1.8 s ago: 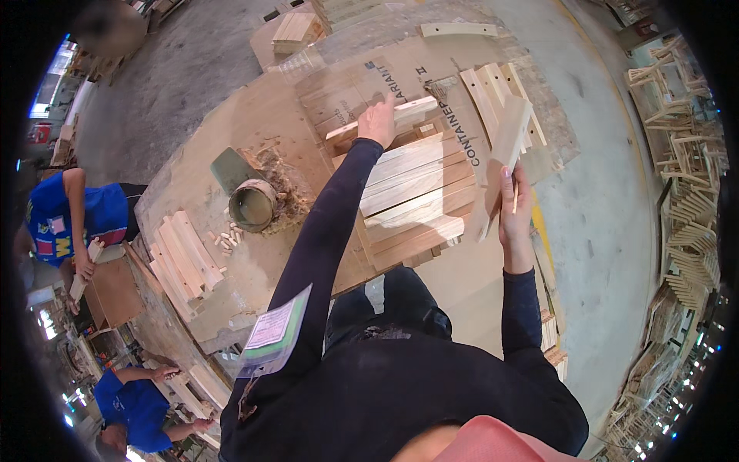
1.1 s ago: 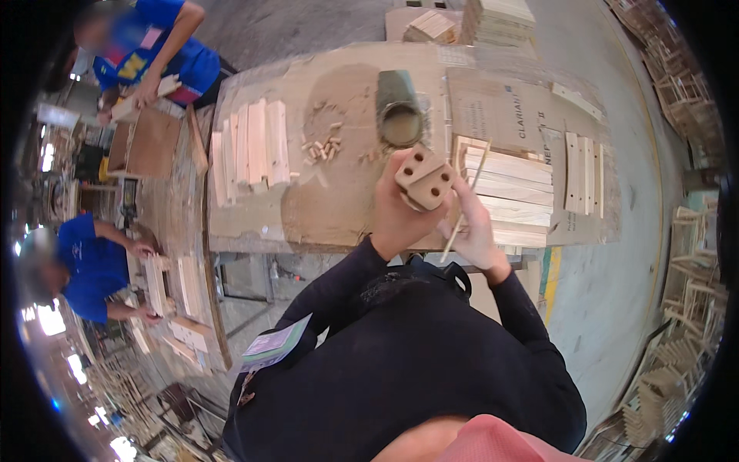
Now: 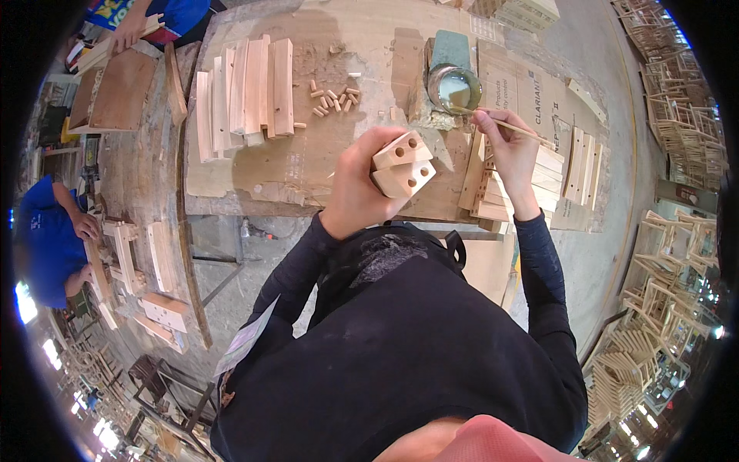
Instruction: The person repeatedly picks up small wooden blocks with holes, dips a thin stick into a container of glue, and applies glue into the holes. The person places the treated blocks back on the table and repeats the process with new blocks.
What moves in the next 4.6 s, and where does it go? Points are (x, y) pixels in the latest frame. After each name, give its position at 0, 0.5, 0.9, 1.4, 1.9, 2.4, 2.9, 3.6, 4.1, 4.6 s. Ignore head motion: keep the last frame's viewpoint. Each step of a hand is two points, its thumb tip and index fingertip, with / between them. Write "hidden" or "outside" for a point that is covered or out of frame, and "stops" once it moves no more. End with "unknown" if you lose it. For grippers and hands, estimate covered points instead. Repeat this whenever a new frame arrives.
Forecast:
thin wooden glue stick: (507, 125) (507, 113) (547, 151) (542, 182) (545, 188) (550, 200) (543, 205) (567, 194) (560, 175) (565, 176)
pair of drilled wooden blocks: (401, 166) (397, 162) (398, 172) (401, 186) (402, 190) (404, 191) (402, 197) (407, 199) stops
left hand: (413, 181)/(409, 139) (410, 180)/(409, 135) (417, 183)/(415, 146) (422, 192)/(422, 157) (422, 196)/(422, 161) (425, 200)/(426, 164) (425, 204)/(427, 165) (431, 207)/(433, 167) stops
right hand: (482, 114)/(481, 112) (508, 106)/(502, 106) (540, 145)/(540, 138) (516, 182)/(525, 171) (522, 185)/(531, 175) (533, 198)/(545, 182) (508, 205)/(522, 192) (557, 184)/(561, 179) (531, 168)/(538, 163) (537, 167)/(543, 162)

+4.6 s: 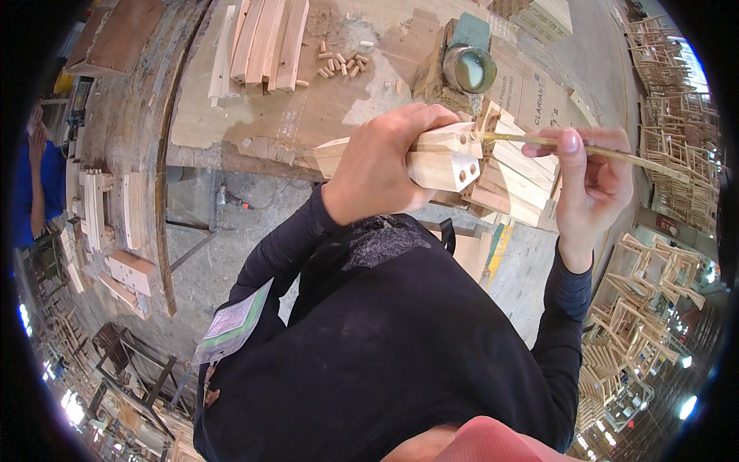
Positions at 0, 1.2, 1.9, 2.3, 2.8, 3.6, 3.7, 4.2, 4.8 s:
thin wooden glue stick: (587, 148) (581, 160) (588, 166) (601, 160) (528, 223) (470, 179) (541, 127) (522, 105) (517, 103)
pair of drilled wooden blocks: (424, 157) (424, 159) (427, 158) (424, 151) (412, 129) (423, 120) (411, 117) (396, 122) (401, 126)
left hand: (443, 172)/(458, 128) (444, 180)/(458, 129) (445, 177)/(457, 128) (445, 170)/(457, 122) (371, 79)/(382, 84) (437, 139)/(425, 82) (428, 134)/(419, 89) (413, 136)/(403, 107) (415, 144)/(410, 110)
right hand: (562, 135)/(566, 133) (557, 145)/(566, 145) (562, 152)/(570, 149) (603, 159)/(605, 143) (517, 179)/(510, 126) (453, 129)/(474, 82) (528, 118)/(515, 83) (513, 97)/(511, 95) (505, 94)/(503, 89)

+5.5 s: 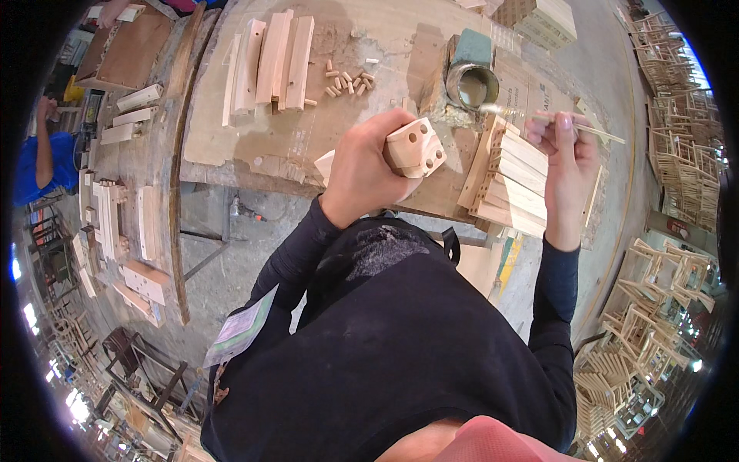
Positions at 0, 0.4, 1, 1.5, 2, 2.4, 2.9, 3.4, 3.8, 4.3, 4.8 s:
thin wooden glue stick: (554, 120) (555, 167) (555, 180) (561, 188) (555, 205) (557, 205) (570, 205) (553, 193) (558, 205) (563, 187) (545, 117)
pair of drilled wooden blocks: (406, 151) (412, 156) (412, 166) (413, 172) (415, 177) (414, 177) (415, 179) (419, 187) (421, 187) (421, 183) (414, 171)
left hand: (423, 164)/(417, 136) (430, 169)/(424, 135) (430, 176)/(432, 149) (433, 183)/(432, 159) (435, 188)/(434, 161) (435, 189)/(433, 157) (437, 192)/(438, 161) (446, 203)/(446, 167) (444, 200)/(445, 167) (446, 199)/(446, 165) (428, 188)/(427, 150)
right hand: (558, 120)/(553, 117) (535, 163)/(544, 155) (529, 175)/(537, 167) (544, 180)/(551, 173) (524, 198)/(534, 191) (525, 197)/(532, 190) (553, 198)/(562, 188) (519, 182)/(529, 178) (520, 190)/(533, 184) (523, 178)/(532, 173) (528, 111)/(531, 111)

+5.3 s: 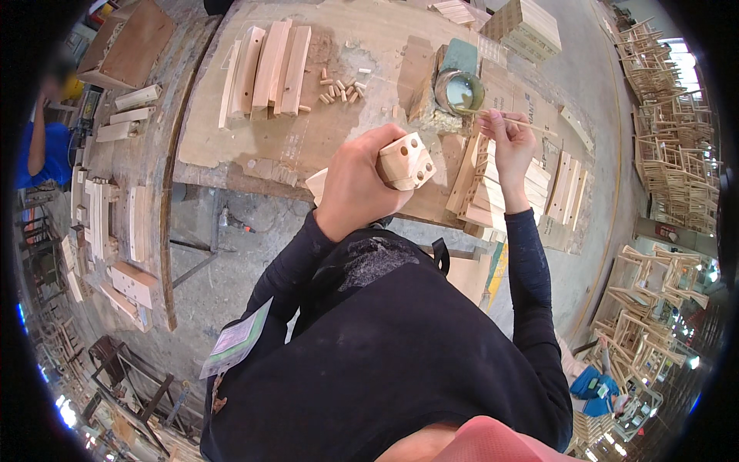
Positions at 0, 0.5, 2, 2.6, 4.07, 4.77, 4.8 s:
thin wooden glue stick: (508, 121) (515, 115) (513, 136) (557, 131) hidden hidden hidden
pair of drilled wooden blocks: (396, 164) (393, 166) (372, 162) (247, 92) (227, 84) stops
left hand: (409, 181)/(407, 145) (412, 179)/(407, 154) (388, 172)/(383, 144) (197, 92)/(217, 82) (211, 81)/(215, 86) (310, 148)/(306, 142) (318, 154)/(314, 149)
right hand: (494, 114)/(493, 116) (519, 109)/(509, 109) (506, 127)/(508, 119) (562, 122)/(555, 118) (587, 220)/(579, 204) (484, 215)/(500, 190) (483, 214)/(500, 189)

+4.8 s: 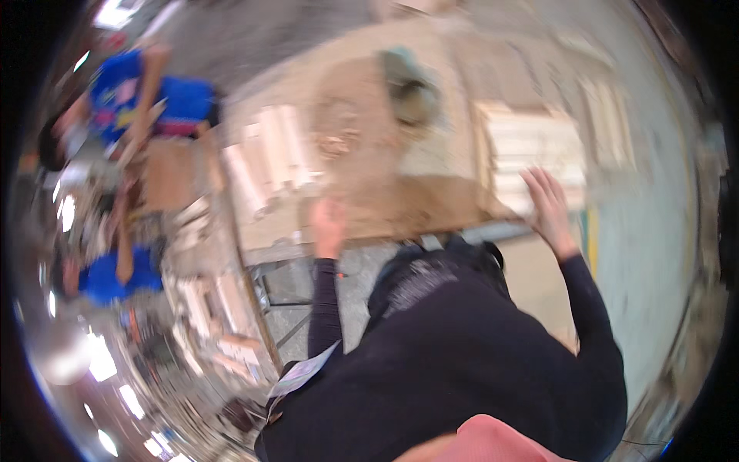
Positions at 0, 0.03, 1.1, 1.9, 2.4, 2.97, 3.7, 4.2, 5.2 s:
left hand: (343, 208)/(340, 202) (352, 211)/(349, 206) (341, 226)/(347, 243) (343, 222)/(352, 240) (343, 221)/(351, 234) (344, 221)/(352, 234) (346, 219)/(354, 234) (348, 220)/(357, 235) (378, 242)/(347, 189)
right hand: (526, 209)/(530, 178) (524, 210)/(528, 178) (538, 214)/(552, 186) (535, 212)/(539, 178) (532, 204)/(534, 171) (527, 199)/(531, 167) (529, 203)/(539, 171) (534, 199)/(547, 177) (342, 253)/(350, 193)

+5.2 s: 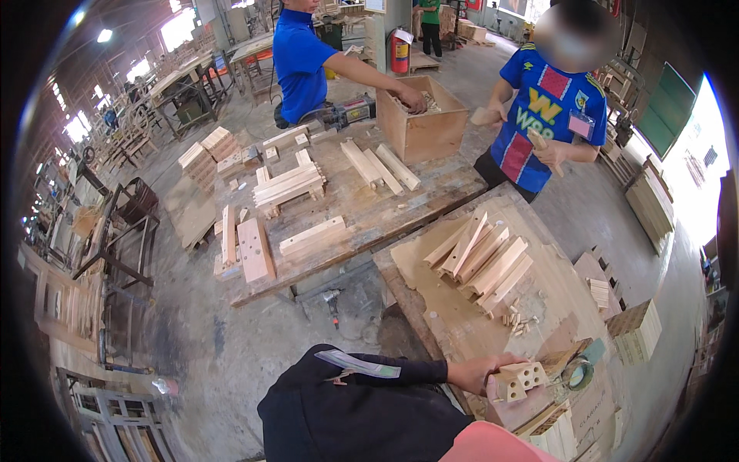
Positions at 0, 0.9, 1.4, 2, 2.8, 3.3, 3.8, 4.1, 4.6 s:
bunch of three drilled wooden blocks: (520, 380) (509, 373) (510, 354) (523, 342) (526, 365) (533, 366) (535, 377) (531, 377) (531, 373)
left hand: (502, 399)/(530, 361) (500, 388)/(522, 355) (505, 379)/(522, 344) (522, 367)/(523, 318) (534, 378)/(537, 339) (524, 386)/(549, 349) (524, 397)/(554, 367) (519, 396)/(548, 363) (519, 394)/(547, 360)
right hand: (487, 381)/(536, 368) (487, 373)/(531, 355) (508, 385)/(557, 360) (498, 394)/(544, 368) (503, 402)/(544, 377) (602, 425)/(599, 408) (587, 400)/(585, 400) stops

